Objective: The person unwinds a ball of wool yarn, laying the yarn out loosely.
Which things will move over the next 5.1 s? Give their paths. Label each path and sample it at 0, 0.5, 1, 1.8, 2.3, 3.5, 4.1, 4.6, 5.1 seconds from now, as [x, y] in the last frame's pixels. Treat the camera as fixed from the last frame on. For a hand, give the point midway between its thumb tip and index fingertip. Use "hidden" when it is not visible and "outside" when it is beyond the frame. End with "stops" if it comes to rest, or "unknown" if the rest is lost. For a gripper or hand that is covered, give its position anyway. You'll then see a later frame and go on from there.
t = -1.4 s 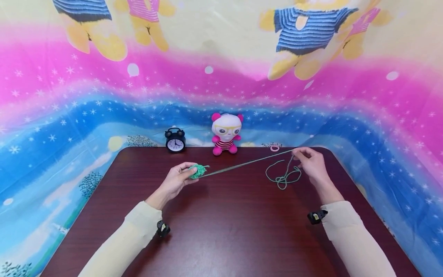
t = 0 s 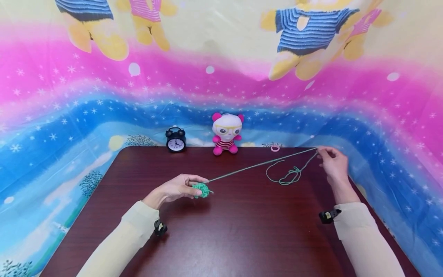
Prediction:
green ball of yarn: [201, 190] [201, 178] [203, 178] [204, 178] [204, 178] [209, 181] [210, 182] [205, 178] [202, 175]
left hand: [206, 188] [204, 177] [206, 176] [207, 177] [207, 177] [211, 179] [212, 180] [210, 175] [208, 173]
right hand: [322, 148] [317, 156] [307, 160] [278, 165] [259, 172] [224, 185] [219, 188] [225, 187] [239, 174]

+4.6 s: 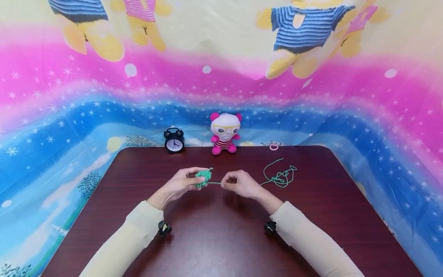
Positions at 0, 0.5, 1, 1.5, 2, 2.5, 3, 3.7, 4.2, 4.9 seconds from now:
green ball of yarn: [204, 178] [200, 175] [204, 180] [200, 175] [198, 178] [196, 182] [192, 174] [190, 176] [192, 172] [196, 172]
left hand: [208, 175] [206, 173] [207, 177] [203, 174] [203, 175] [202, 177] [196, 171] [193, 171] [193, 167] [197, 169]
right hand: [224, 186] [237, 174] [248, 165] [255, 163] [268, 157] [279, 154] [291, 152] [308, 149] [309, 151] [302, 159]

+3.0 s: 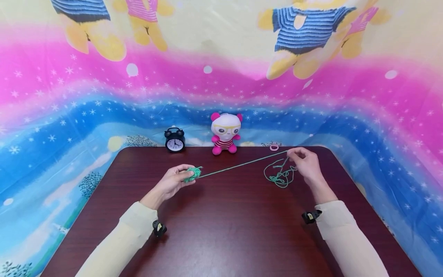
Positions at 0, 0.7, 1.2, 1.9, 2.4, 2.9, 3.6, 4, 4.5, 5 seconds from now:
green ball of yarn: [193, 174] [191, 176] [193, 172] [197, 171] [197, 172] [199, 173] [199, 174] [201, 174] [203, 176] [204, 176]
left hand: [197, 171] [194, 170] [194, 167] [198, 169] [199, 171] [202, 172] [203, 172] [205, 173] [206, 174] [209, 175]
right hand: [291, 152] [309, 149] [309, 151] [302, 160] [292, 161] [277, 165] [251, 173] [238, 177] [226, 181] [218, 183]

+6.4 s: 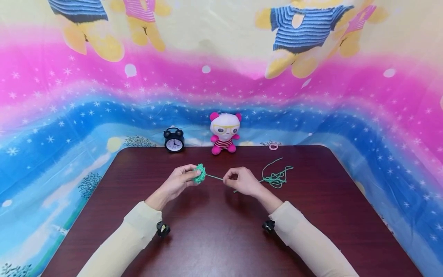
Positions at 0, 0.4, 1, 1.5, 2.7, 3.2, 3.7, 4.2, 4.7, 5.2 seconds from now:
green ball of yarn: [199, 174] [197, 172] [201, 179] [200, 178] [198, 179] [197, 171] [189, 173] [196, 178] [193, 178] [189, 172]
left hand: [203, 172] [201, 165] [203, 174] [205, 173] [200, 172] [196, 173] [198, 170] [201, 176] [196, 176] [189, 166]
right hand: [225, 182] [230, 182] [236, 175] [235, 177] [263, 158] [274, 156] [280, 153] [292, 147] [299, 149] [306, 150]

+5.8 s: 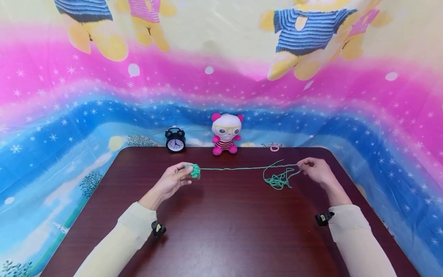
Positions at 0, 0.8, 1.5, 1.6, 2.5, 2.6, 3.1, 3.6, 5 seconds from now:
green ball of yarn: [194, 171] [198, 172] [199, 172] [200, 172] [203, 174] [203, 174] [205, 175] [202, 175] [200, 174]
left hand: [195, 167] [201, 170] [203, 170] [203, 170] [207, 172] [207, 173] [209, 173] [208, 172] [201, 167]
right hand: [302, 164] [287, 168] [264, 171] [260, 172] [231, 179] [228, 180] [218, 183] [220, 183] [251, 164]

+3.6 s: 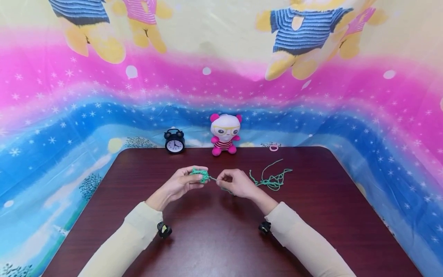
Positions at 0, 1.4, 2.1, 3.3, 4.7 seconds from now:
green ball of yarn: [201, 175] [198, 175] [199, 177] [189, 171] [191, 172]
left hand: [207, 173] [200, 168] [201, 174] [191, 167] [196, 169]
right hand: [219, 183] [249, 164] [264, 156] [290, 149] [299, 150]

